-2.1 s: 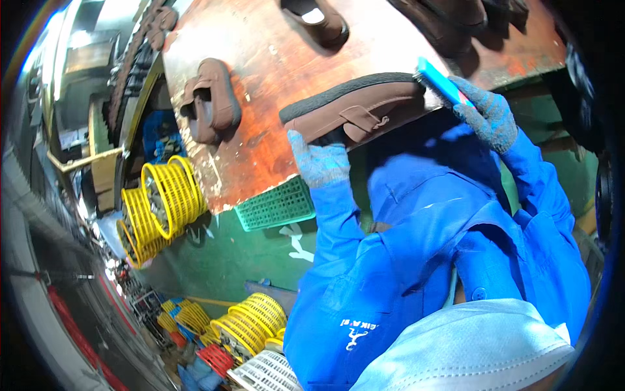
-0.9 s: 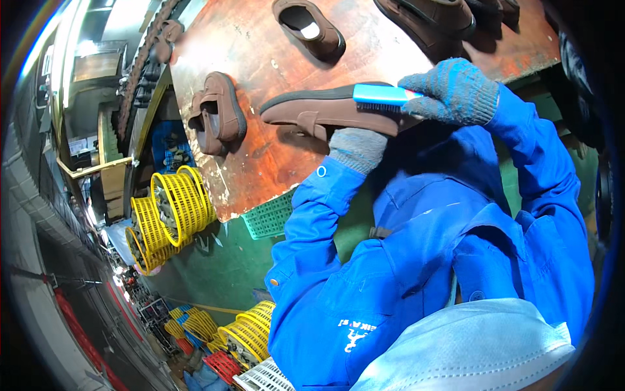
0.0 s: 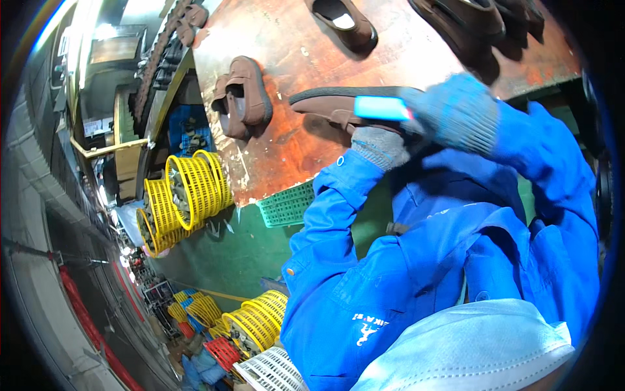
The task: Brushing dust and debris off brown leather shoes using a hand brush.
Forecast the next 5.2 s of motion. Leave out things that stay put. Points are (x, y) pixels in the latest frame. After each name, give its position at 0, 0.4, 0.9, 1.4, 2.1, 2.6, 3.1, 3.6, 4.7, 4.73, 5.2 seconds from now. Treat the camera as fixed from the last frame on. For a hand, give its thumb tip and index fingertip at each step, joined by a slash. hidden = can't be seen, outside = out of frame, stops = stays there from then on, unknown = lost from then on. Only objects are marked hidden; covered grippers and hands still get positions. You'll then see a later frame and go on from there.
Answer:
blue hand brush: (386, 109) (435, 75) (389, 7) (393, 21) (398, 39) stops
brown loafer: (347, 108) (312, 68) (334, 16) (346, 15) hidden hidden hidden hidden hidden hidden hidden
brown loafer: (343, 22) (343, 22) (343, 22) (304, 34) hidden hidden hidden hidden hidden hidden hidden
pair of brown loafers: (241, 98) (241, 98) (227, 92) (283, 94) hidden hidden hidden hidden hidden hidden hidden
left hand: (422, 144)/(413, 117) (343, 90)/(325, 88) (258, 103)/(229, 103) (313, 119)/(282, 118) outside unknown
right hand: (413, 123)/(415, 102) (461, 92)/(455, 67) (381, 57)/(362, 29) (343, 61)/(350, 52) unknown

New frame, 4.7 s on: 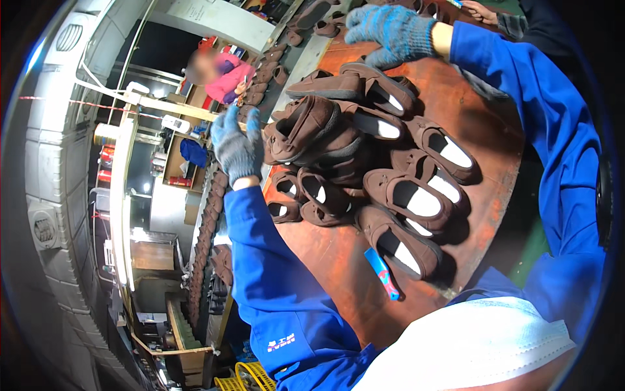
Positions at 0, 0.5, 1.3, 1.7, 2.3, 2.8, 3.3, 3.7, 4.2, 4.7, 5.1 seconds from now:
blue hand brush: (382, 274) (382, 274) (379, 266) (384, 281) (391, 297) (390, 300) (391, 301) (392, 301) (392, 298) (394, 297) (401, 308)
brown loafer with ornament: hidden hidden hidden hidden hidden hidden (341, 152) (341, 152) (347, 154) (333, 272) (339, 310)
brown loafer: hidden hidden hidden hidden hidden (303, 124) (293, 178) (294, 171) (291, 211) (288, 255) (320, 324)
left hand: (256, 114)/(233, 108) (340, 268)/(322, 259) (382, 290)/(386, 281) (372, 296)/(384, 283) (316, 167)/(305, 164) (309, 134)/(292, 124) (305, 183)/(304, 178) (355, 155)/(323, 131) (342, 140)/(329, 128) (305, 267)/(307, 262) (349, 327)/(349, 329)
right hand: (373, 59)/(352, 36) (470, 213)/(454, 193) (397, 298)/(398, 287) (412, 293)/(402, 281) (414, 303)/(409, 294) (414, 305)/(409, 297) (414, 304)/(410, 298) (415, 305)/(411, 297) (414, 305)/(409, 294) (416, 301)/(412, 294) (424, 309)/(416, 300)

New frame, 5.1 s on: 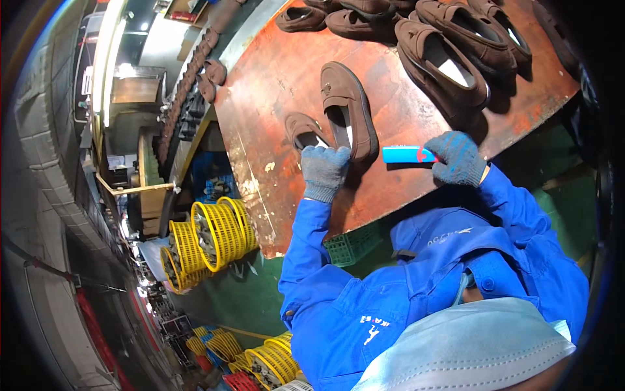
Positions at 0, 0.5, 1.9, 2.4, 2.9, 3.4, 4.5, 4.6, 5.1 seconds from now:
blue hand brush: (410, 155) (412, 143) (437, 149) (380, 126) (365, 214) (354, 132) (363, 120) (365, 117) (366, 112)
brown loafer with ornament: (349, 112) (352, 126) (386, 162) (369, 174) (368, 174) (373, 190) (359, 194) (362, 191) (369, 182)
left hand: (342, 155)/(342, 157) (359, 169)/(343, 163) (422, 160)/(427, 157) (373, 198)/(369, 179) (403, 218)/(374, 220) (400, 224)/(374, 230) (370, 248)/(352, 241) (372, 242)/(352, 232) (364, 182)/(360, 170)
right hand: (437, 167)/(432, 153) (435, 159)/(431, 145) (462, 161)/(455, 139) (410, 142)/(397, 126) (400, 222)/(380, 208) (387, 143)/(370, 129) (384, 134)/(376, 119) (387, 129)/(379, 112) (382, 126)/(377, 110)

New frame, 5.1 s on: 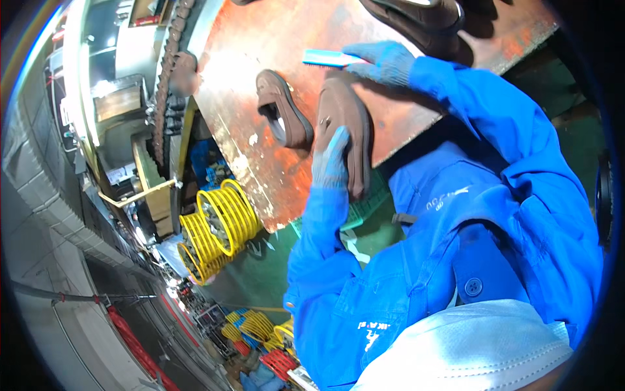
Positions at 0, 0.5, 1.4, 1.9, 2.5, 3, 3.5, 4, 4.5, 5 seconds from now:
blue hand brush: (332, 59) (365, 109) (349, 66) (374, 103) (416, 79) (395, 58) (408, 97) (423, 98) (440, 88) (378, 122)
brown loafer with ornament: (345, 129) (342, 142) (355, 154) (356, 142) (360, 126) (346, 133) (351, 135) (372, 140) (375, 131) (372, 142)
left hand: (343, 131)/(340, 120) (342, 153)/(333, 132) (346, 171)/(339, 144) (370, 163)/(358, 141) (389, 147)/(386, 133) (371, 159)/(363, 141) (374, 164)/(367, 149) (395, 151)/(394, 150) (400, 145)/(398, 141) (413, 152)/(412, 134)
right hand: (352, 69)/(345, 55) (398, 131)/(383, 115) (387, 99)/(371, 82) (409, 129)/(390, 109) (442, 87)/(426, 67) (421, 92)/(405, 70) (437, 118)/(416, 85) (459, 107)/(436, 74) (472, 104)/(449, 70) (411, 124)/(388, 96)

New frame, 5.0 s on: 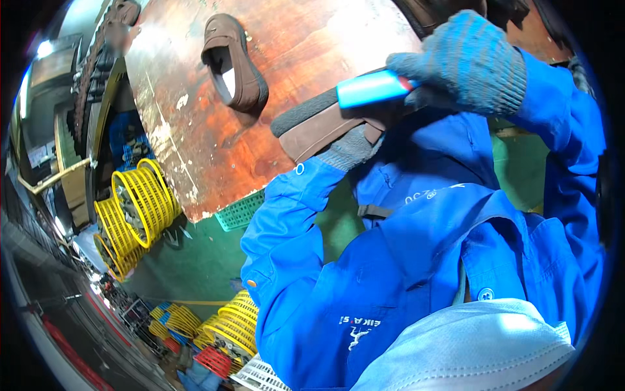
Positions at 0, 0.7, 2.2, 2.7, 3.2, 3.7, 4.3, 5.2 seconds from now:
blue hand brush: (376, 89) (451, 88) (325, 38) (370, 65) (332, 68) (392, 81) (342, 83) (315, 98)
brown loafer with ornament: (332, 119) (351, 110) (331, 100) (309, 79) (312, 112) (305, 103) (312, 111) (298, 108)
left hand: (380, 136)/(383, 116) (375, 133)/(374, 108) (321, 101)/(266, 51) (320, 93)/(272, 58) (358, 112)/(349, 77) (351, 109)/(344, 87) (370, 113)/(373, 89) (360, 119)/(348, 89)
right hand: (418, 99)/(398, 60) (493, 108)/(474, 63) (410, 75)/(357, 18) (415, 99)/(385, 44) (399, 91)/(369, 49) (427, 103)/(408, 71) (377, 93)/(384, 71) (363, 113)/(342, 94)

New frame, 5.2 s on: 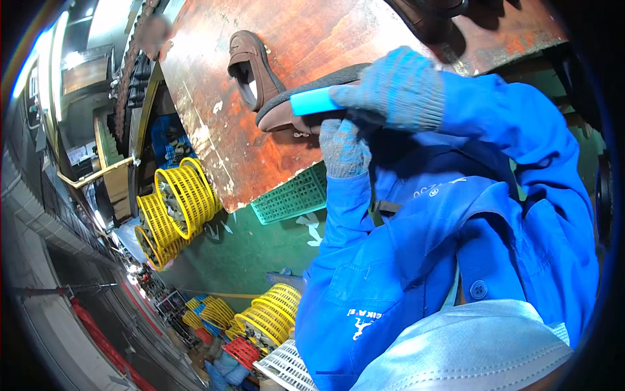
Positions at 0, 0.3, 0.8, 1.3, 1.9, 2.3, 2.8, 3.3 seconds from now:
blue hand brush: (320, 101) (391, 93) (432, 101) (411, 29) (371, 95) (336, 117) (363, 64) (300, 162)
brown loafer with ornament: (312, 109) (327, 96) (319, 99) (368, 90) (343, 112) (341, 98) (350, 124) (321, 136)
left hand: (369, 117)/(355, 90) (373, 110)/(361, 91) (354, 105)/(333, 87) (354, 127)/(347, 124) (326, 136)/(317, 123) (348, 123)/(337, 106) (364, 132)/(352, 113) (357, 135)/(343, 121)
right hand: (364, 111)/(343, 96) (439, 108)/(413, 86) (468, 112)/(446, 89) (459, 54)/(439, 23) (421, 88)/(394, 82) (401, 114)/(363, 100) (415, 73)/(385, 46) (338, 152)/(316, 146)

